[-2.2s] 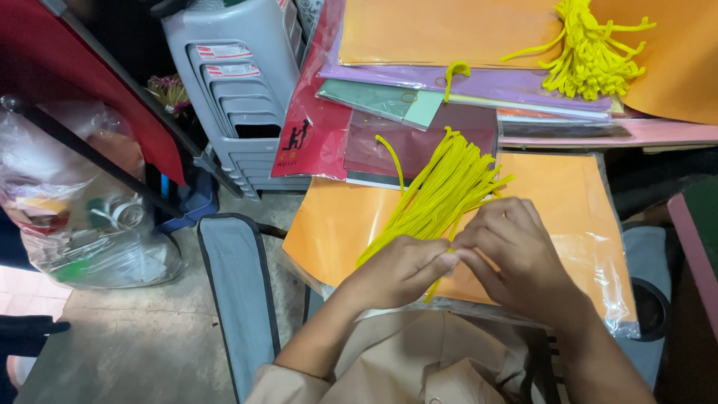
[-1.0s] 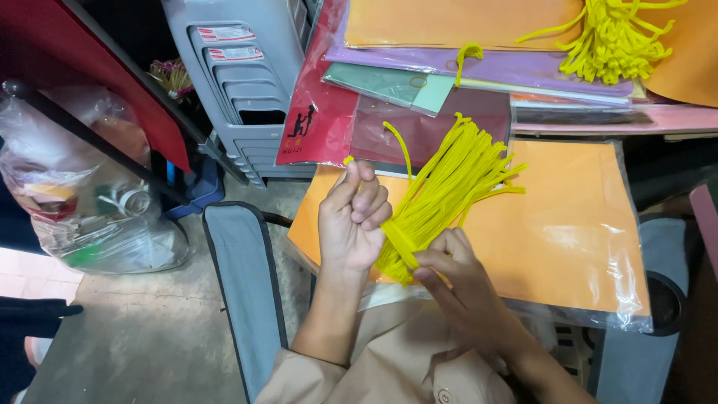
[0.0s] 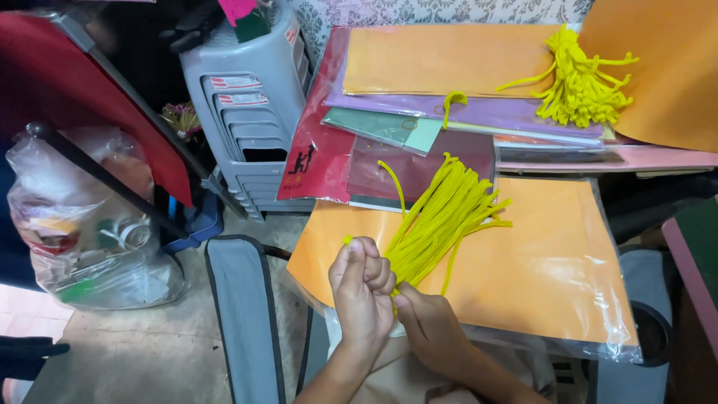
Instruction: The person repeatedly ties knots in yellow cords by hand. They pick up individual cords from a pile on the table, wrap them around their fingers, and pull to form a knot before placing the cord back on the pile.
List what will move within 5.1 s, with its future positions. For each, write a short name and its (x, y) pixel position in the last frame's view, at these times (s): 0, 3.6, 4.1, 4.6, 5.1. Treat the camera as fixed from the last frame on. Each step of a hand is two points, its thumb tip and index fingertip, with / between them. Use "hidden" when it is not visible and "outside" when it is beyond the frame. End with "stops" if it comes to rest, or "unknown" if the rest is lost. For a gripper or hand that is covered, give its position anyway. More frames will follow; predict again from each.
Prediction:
knotted bunch of folded yellow cords: (394, 294) (383, 310) (427, 336) (429, 314) (454, 281)
left hand: (354, 243)/(372, 260) (341, 250)/(360, 269) (411, 237)/(419, 258) (414, 239)/(444, 252) (448, 266)/(483, 275)

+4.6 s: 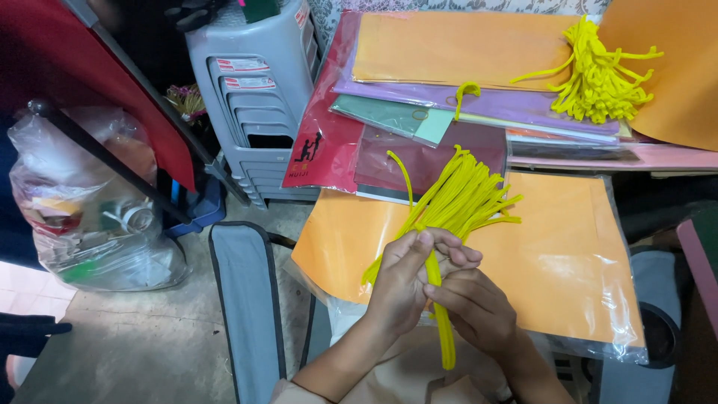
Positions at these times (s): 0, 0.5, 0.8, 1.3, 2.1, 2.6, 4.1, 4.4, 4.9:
knotted bunch of folded yellow cords: (440, 309) (466, 276) (466, 261) (425, 242) (413, 268) (415, 280) (448, 248) (452, 246) (518, 228)
left hand: (427, 231)/(458, 246) (463, 260)/(498, 271) (472, 265)/(495, 270) (435, 245)/(445, 254) (427, 262)/(440, 284) (429, 274)/(445, 294) (449, 260)/(452, 257) (456, 257)/(460, 255) (391, 203)/(385, 213)
right hand: (440, 305)/(431, 292) (459, 293)/(449, 295) (457, 282)/(448, 283) (445, 285)/(440, 297) (432, 288)/(431, 286) (434, 291)/(432, 294) (463, 272)/(462, 272) (475, 267)/(471, 270) (533, 249)/(530, 256)

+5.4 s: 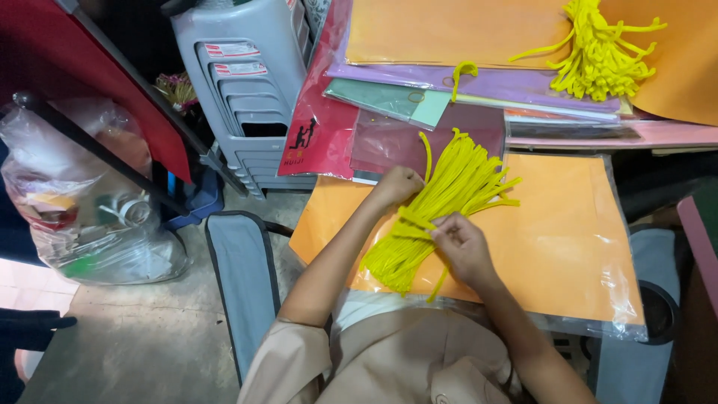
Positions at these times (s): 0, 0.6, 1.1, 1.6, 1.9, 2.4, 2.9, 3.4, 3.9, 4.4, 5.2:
knotted bunch of folded yellow cords: (416, 227) (413, 234) (472, 214) (454, 223) (436, 254) (431, 281) (430, 276) (439, 294) (448, 295) (456, 285) (483, 298)
single yellow cord: (426, 177) (402, 152) (421, 226) (423, 230) (415, 236) (410, 267) (411, 269) (448, 303) (453, 288) (464, 281) (446, 263)
left hand: (424, 189)/(426, 191) (393, 129)/(393, 125) (446, 218)/(441, 216) (441, 229)/(441, 231) (386, 215)/(411, 220) (330, 204)/(358, 209) (317, 211)/(326, 234) (347, 211)/(358, 185) (352, 209)/(374, 186) (357, 213)/(378, 185) (443, 253)/(481, 236)
right hand: (436, 234)/(441, 234) (433, 240)/(438, 244) (492, 227)/(498, 237) (474, 239)/(479, 237) (455, 260)/(453, 242) (442, 282)/(435, 269) (468, 292)/(453, 268) (551, 342)/(506, 316) (537, 277)/(517, 291) (535, 270)/(508, 265) (448, 272)/(452, 266)

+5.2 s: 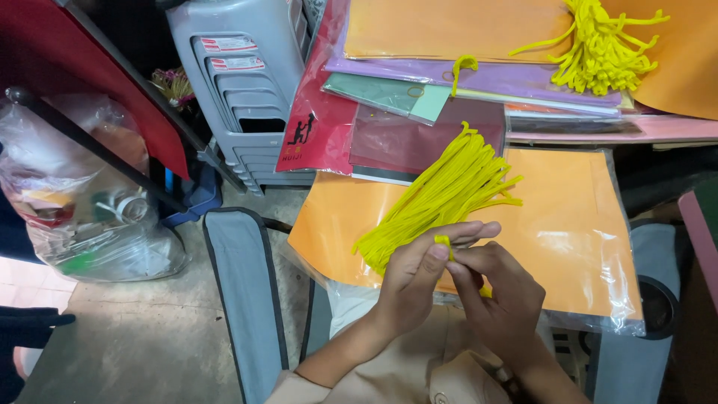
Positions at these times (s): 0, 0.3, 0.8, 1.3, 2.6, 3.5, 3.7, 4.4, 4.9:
knotted bunch of folded yellow cords: (485, 290) (483, 289) (422, 245) (417, 248) (394, 261) (404, 264) (408, 265) (404, 274) (420, 252)
single yellow cord: (449, 252) (444, 244) (379, 234) (379, 231) (362, 234) (354, 236) (354, 235) (342, 236) (367, 199)
left hand: (444, 245)/(482, 228) (444, 245)/(488, 240) (335, 204)/(365, 196) (337, 202)/(361, 189) (326, 197)/(348, 195) (305, 200)/(322, 201) (300, 200)/(317, 201) (287, 199)/(304, 198) (321, 179)/(344, 165)
right hand: (449, 264)/(452, 259) (449, 266)/(453, 263) (427, 266)/(424, 225) (396, 255)/(416, 227) (399, 267)/(396, 282) (406, 265)/(412, 282) (412, 267)/(419, 287) (412, 277)/(424, 294) (427, 257)/(422, 278)

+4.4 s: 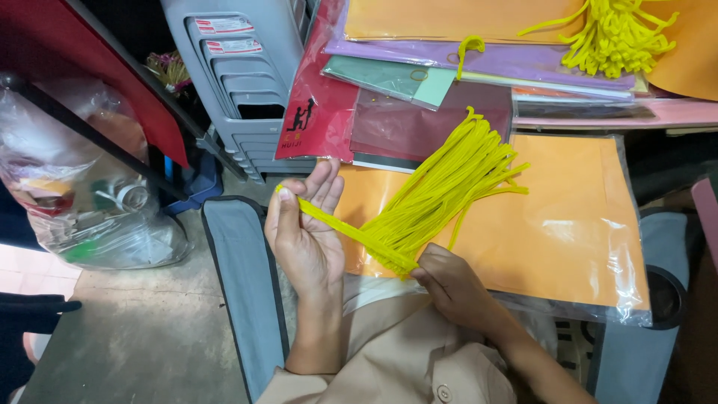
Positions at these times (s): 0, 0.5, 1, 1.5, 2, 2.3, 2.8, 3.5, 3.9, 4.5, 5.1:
knotted bunch of folded yellow cords: (406, 267) (423, 244) (447, 218) (432, 214) (442, 258) (438, 262) hidden hidden hidden (437, 222) (441, 219)
single yellow cord: (342, 228) (368, 190) (433, 139) (451, 149) (520, 237) (548, 258) (504, 321) (504, 330) (495, 285) (467, 251) (446, 215)
left hand: (285, 190)/(302, 189) (320, 169)/(344, 155) (450, 214)/(464, 214) (428, 210)/(441, 230) (440, 257)/(440, 277) (436, 259)/(433, 277) (415, 277)/(423, 287) (436, 282)/(429, 303) (431, 276)/(429, 289) (427, 227)/(431, 227) (430, 223)/(430, 238)
right hand: (415, 270)/(426, 286) (431, 249)/(425, 270) (446, 238)/(434, 259) (446, 245)/(442, 238) (456, 250)/(445, 246) (455, 257)/(445, 257) (451, 282)/(452, 299) (453, 282)/(448, 279) (447, 279)/(439, 284) (453, 218)/(449, 232) (441, 223)/(452, 225)

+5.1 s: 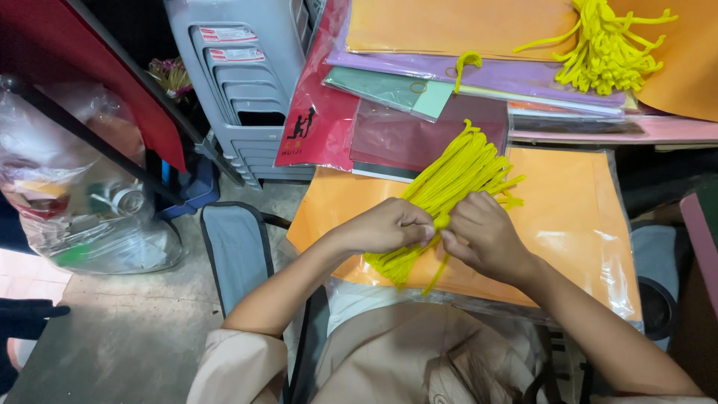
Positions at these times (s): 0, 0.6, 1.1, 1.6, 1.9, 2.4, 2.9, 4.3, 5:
knotted bunch of folded yellow cords: (439, 224) (436, 219) (389, 197) (389, 196) (386, 193) (405, 198) (442, 217) (440, 224) (440, 227)
single yellow cord: (443, 221) (445, 202) (396, 192) (397, 190) (395, 182) (408, 188) (445, 210) (424, 188) (419, 187)
left hand: (428, 229)/(428, 243) (422, 220)/(421, 221) (387, 196)/(392, 212) (389, 193)/(397, 208) (391, 194)/(397, 202) (409, 200)/(420, 208) (441, 220)/(440, 238) (450, 223)/(469, 218) (437, 223)/(445, 214)
right hand: (439, 228)/(449, 230) (476, 241)/(474, 245) unknown

